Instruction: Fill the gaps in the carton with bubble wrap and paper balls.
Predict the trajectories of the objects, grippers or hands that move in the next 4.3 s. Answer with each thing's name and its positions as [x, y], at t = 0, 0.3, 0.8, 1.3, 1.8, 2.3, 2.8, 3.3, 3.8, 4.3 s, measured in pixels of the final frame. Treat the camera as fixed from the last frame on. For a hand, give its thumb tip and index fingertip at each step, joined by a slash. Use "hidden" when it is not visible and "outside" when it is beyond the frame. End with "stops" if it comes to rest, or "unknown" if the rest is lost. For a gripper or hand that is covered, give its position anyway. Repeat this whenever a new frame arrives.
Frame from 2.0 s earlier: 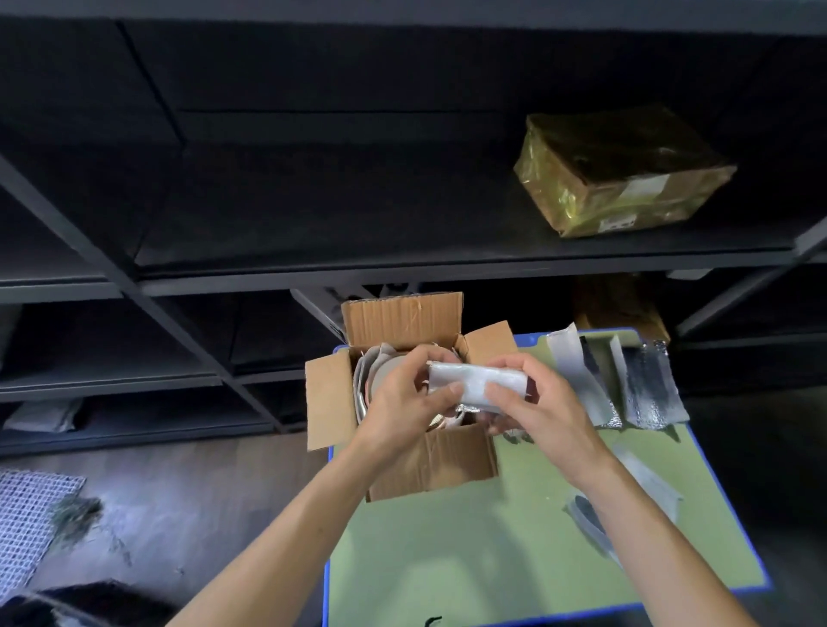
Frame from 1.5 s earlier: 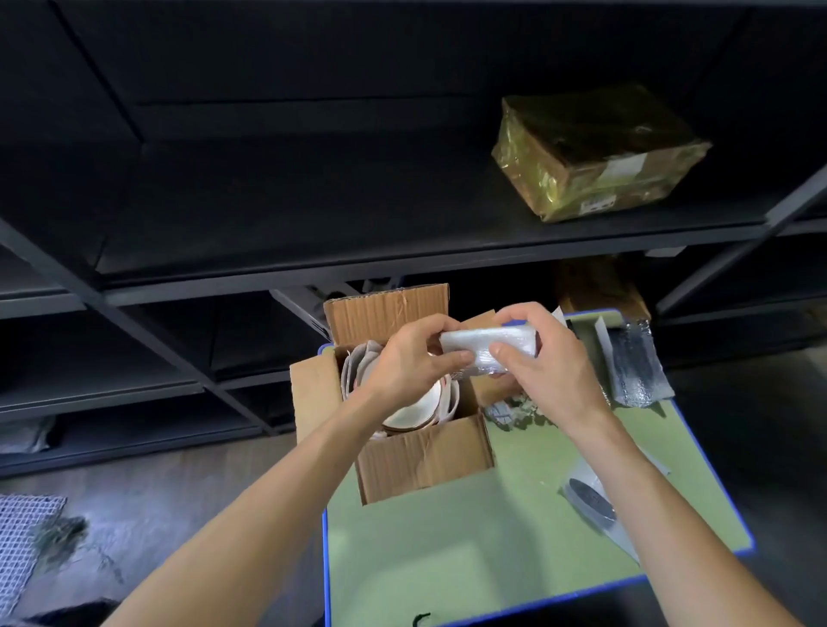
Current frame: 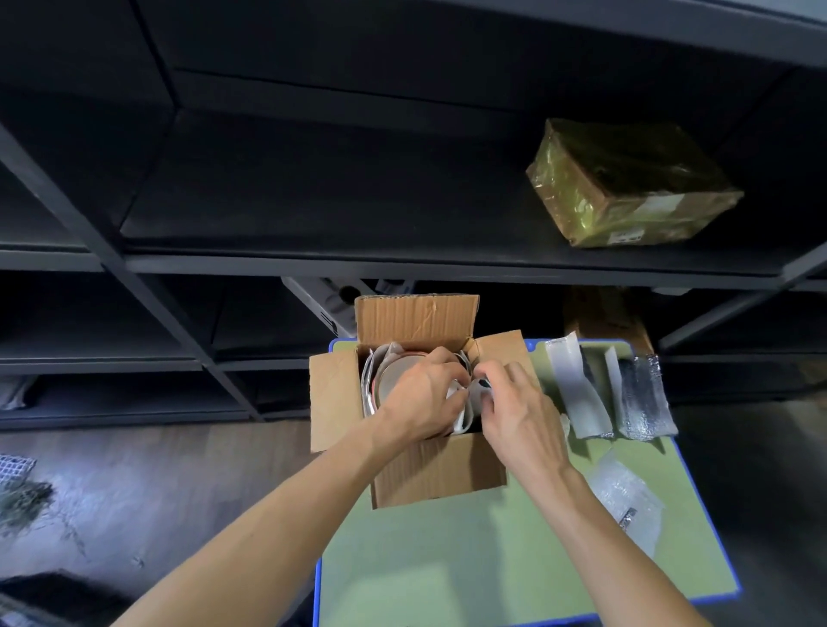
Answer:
short silver foil bubble wrap piece: [623, 504] [623, 504] [623, 504] [623, 504] [623, 504] [678, 507] [730, 498] [743, 509] [762, 495] [675, 466]
left hand: [464, 386]/[467, 380] [462, 385]/[462, 377] [463, 385]/[466, 381] [500, 407]/[499, 412] [619, 494]/[613, 472] [617, 516]/[599, 469] [658, 511]/[628, 466] [616, 469]/[620, 466] [640, 430]/[632, 438] [582, 435]/[571, 415]
right hand: [493, 397]/[485, 380] [475, 396]/[476, 371] [489, 405]/[487, 401] [558, 422]/[551, 414] [636, 495]/[624, 474] [618, 491]/[625, 475] [655, 484]/[652, 477] [645, 464]/[660, 441] [641, 436]/[655, 431] [592, 420]/[584, 405]

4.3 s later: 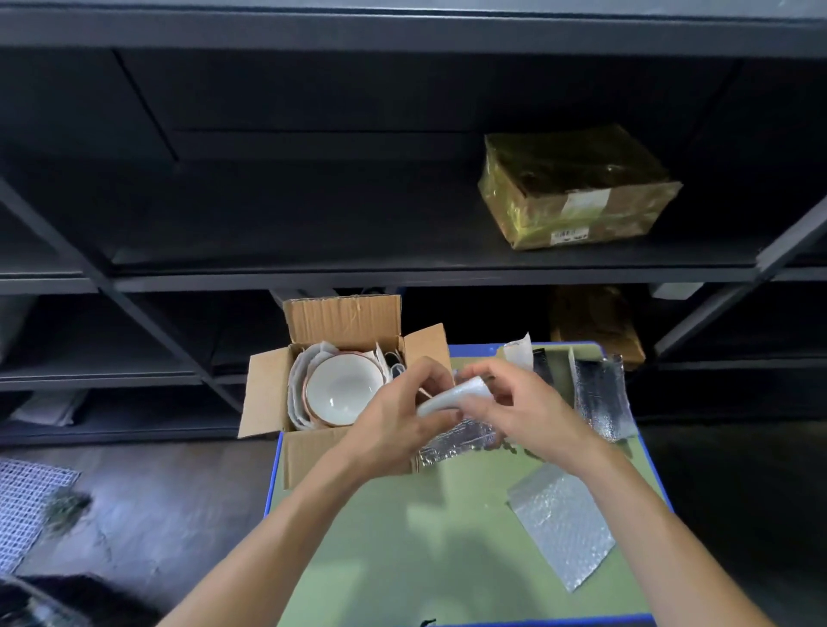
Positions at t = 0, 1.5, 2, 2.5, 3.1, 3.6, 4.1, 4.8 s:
short silver foil bubble wrap piece: [455, 414] [403, 402] [392, 385] [396, 401] [393, 410] stops
left hand: [458, 413]/[448, 394] [377, 399]/[384, 399] [374, 400]/[379, 402] [374, 399]/[380, 400] [394, 364]/[393, 360] [380, 373]/[381, 393] [382, 376]/[381, 384] [386, 375]/[385, 383]
right hand: [462, 396]/[458, 384] [414, 397]/[401, 382] [376, 389]/[385, 379] [385, 404]/[383, 390] [394, 406]/[390, 400] [394, 408]/[391, 400] [403, 413]/[395, 408] [399, 403]/[389, 409]

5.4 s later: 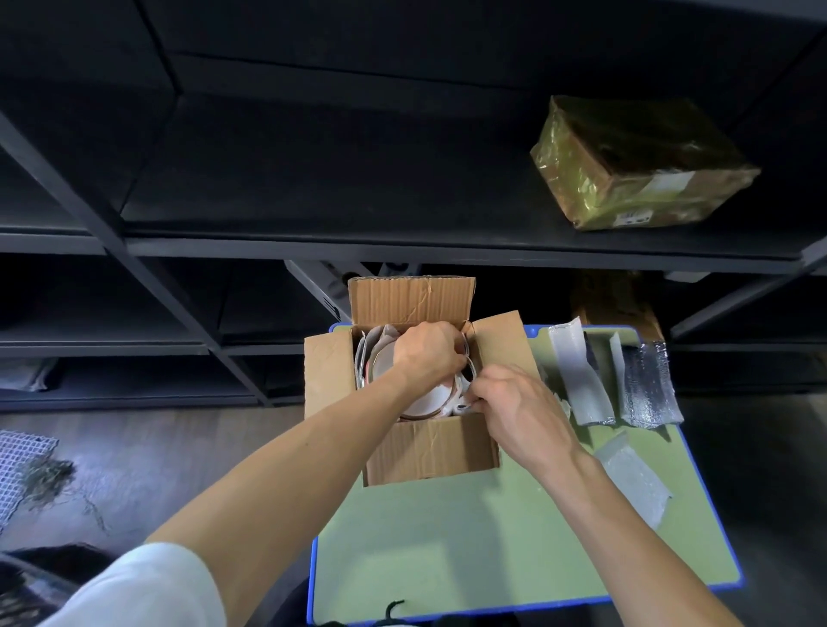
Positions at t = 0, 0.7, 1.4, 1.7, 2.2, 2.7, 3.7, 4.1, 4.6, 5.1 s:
long white and silver bubble wrap sheet: [583, 374] [583, 374] [583, 374] [583, 374] [583, 374] [583, 374] [583, 374] [567, 372] [578, 368] [604, 388]
left hand: [457, 356]/[457, 364] [457, 361]/[462, 366] [459, 359]/[457, 355] [459, 363]/[455, 371] [454, 398]/[451, 394] [473, 427]/[478, 435] [597, 429]/[589, 399] [589, 416]/[568, 389] [602, 375]/[581, 373] [626, 374]/[631, 402]
right hand: [489, 408]/[473, 406] [484, 397]/[464, 397] [496, 405]/[469, 406] [508, 417]/[473, 410] [506, 438]/[476, 420] [537, 446]/[513, 440] [641, 429]/[640, 405] [610, 398]/[601, 378] [638, 408]/[633, 406] [629, 397]/[634, 398]

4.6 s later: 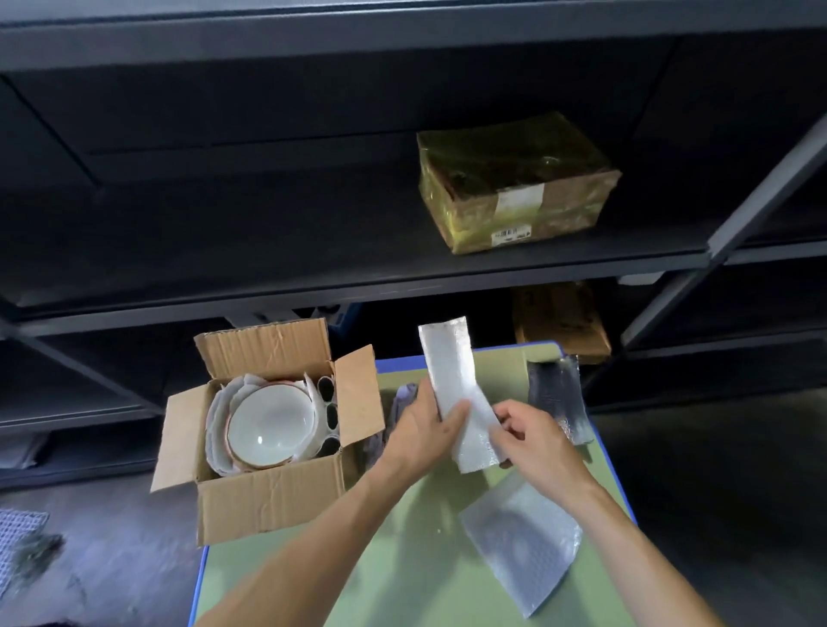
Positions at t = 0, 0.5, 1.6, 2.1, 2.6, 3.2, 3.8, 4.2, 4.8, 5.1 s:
long white and silver bubble wrap sheet: [459, 394] [470, 414] [444, 425] [395, 414] [349, 416] [261, 408] [276, 409] [279, 394] [245, 387] [244, 393]
left hand: [459, 402]/[445, 401] [453, 399]/[467, 428] [434, 436]/[425, 403] [397, 435]/[384, 379] [336, 434]/[329, 400] [207, 409]/[206, 407] [208, 428]/[202, 404] [224, 401]/[222, 410] [212, 418]/[226, 400] [217, 416]/[229, 397]
right hand: [495, 433]/[483, 432] [461, 423]/[477, 424] [443, 432]/[441, 407] [394, 426]/[386, 381] [338, 428]/[327, 401] [221, 430]/[214, 411] [241, 422]/[232, 398] [259, 401]/[242, 387] [235, 374]/[204, 375] [230, 381]/[206, 383]

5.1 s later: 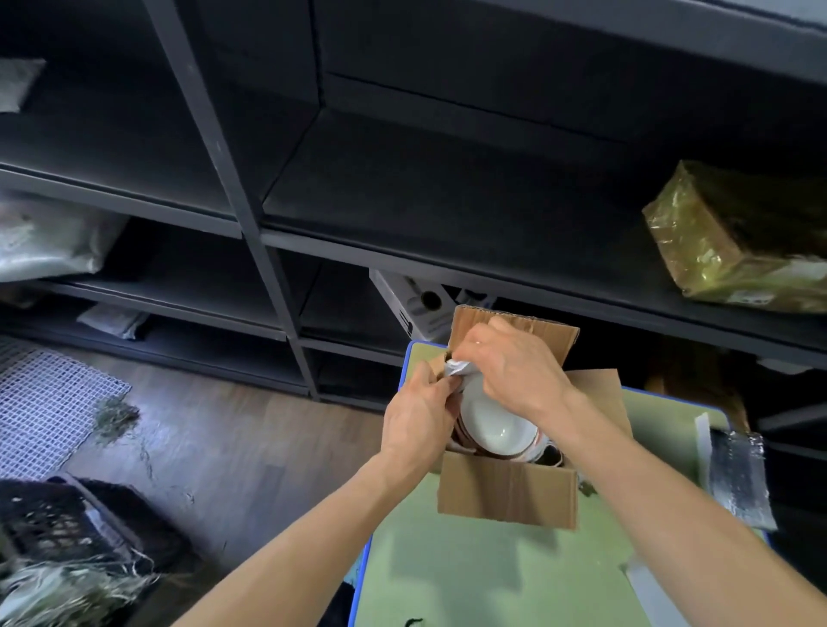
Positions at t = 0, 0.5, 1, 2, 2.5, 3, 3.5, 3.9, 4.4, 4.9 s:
left hand: [455, 388]/[462, 372] [456, 385]/[465, 368] [456, 382]/[462, 371] [454, 388]/[458, 381] [456, 389]/[447, 385] [454, 385]/[444, 392] [449, 385]/[448, 384] [446, 389]/[446, 386] [449, 390]/[444, 393] [482, 418]/[476, 421]
right hand: [489, 362]/[456, 354] [484, 367]/[455, 364] [473, 372]/[450, 355] [471, 367]/[462, 356] [469, 365]/[475, 366] [464, 363]/[460, 362] [468, 379]/[449, 376] [475, 381]/[454, 372] [493, 393]/[465, 367] [562, 439]/[539, 414]

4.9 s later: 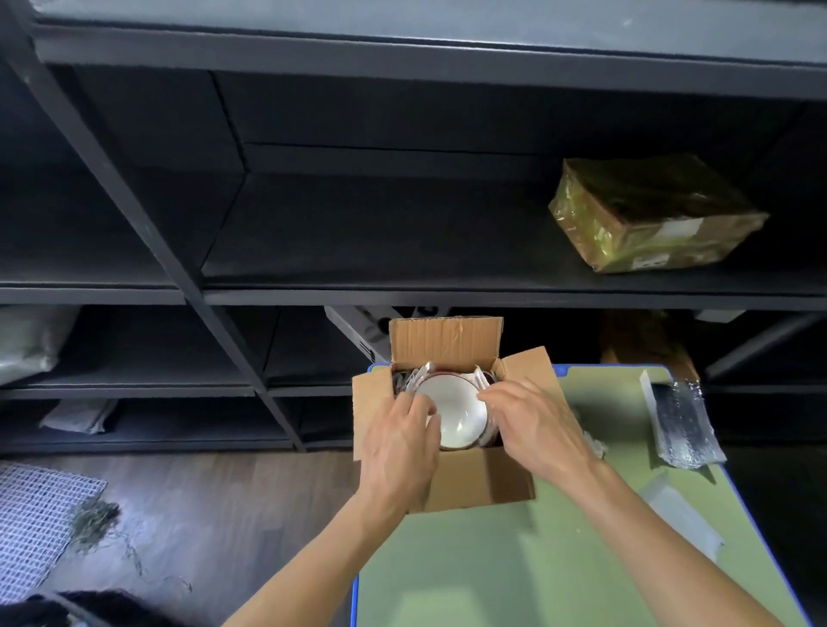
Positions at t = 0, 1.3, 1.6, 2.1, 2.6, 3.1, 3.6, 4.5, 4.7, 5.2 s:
wide silver foil bubble wrap sheet: [682, 421] [682, 421] [653, 396] [647, 404] [633, 436] [633, 432] [634, 440] [636, 449] [635, 445] [595, 415]
left hand: [429, 415]/[426, 420] [618, 467]/[609, 456] [645, 429]/[627, 431] [662, 427]/[652, 423] [619, 434]/[629, 438] [650, 420]/[665, 405] [648, 447]/[640, 383] [643, 457]/[641, 437] [649, 447]/[637, 433] [596, 412]/[592, 411]
right hand: [506, 418]/[482, 401] [666, 443]/[659, 442] [702, 424]/[684, 414] [696, 451]/[673, 410] [670, 444]/[682, 429] [649, 439]/[658, 426] [666, 433]/[677, 419] [659, 446]/[658, 428] [656, 438]/[663, 430] [618, 401]/[607, 400]

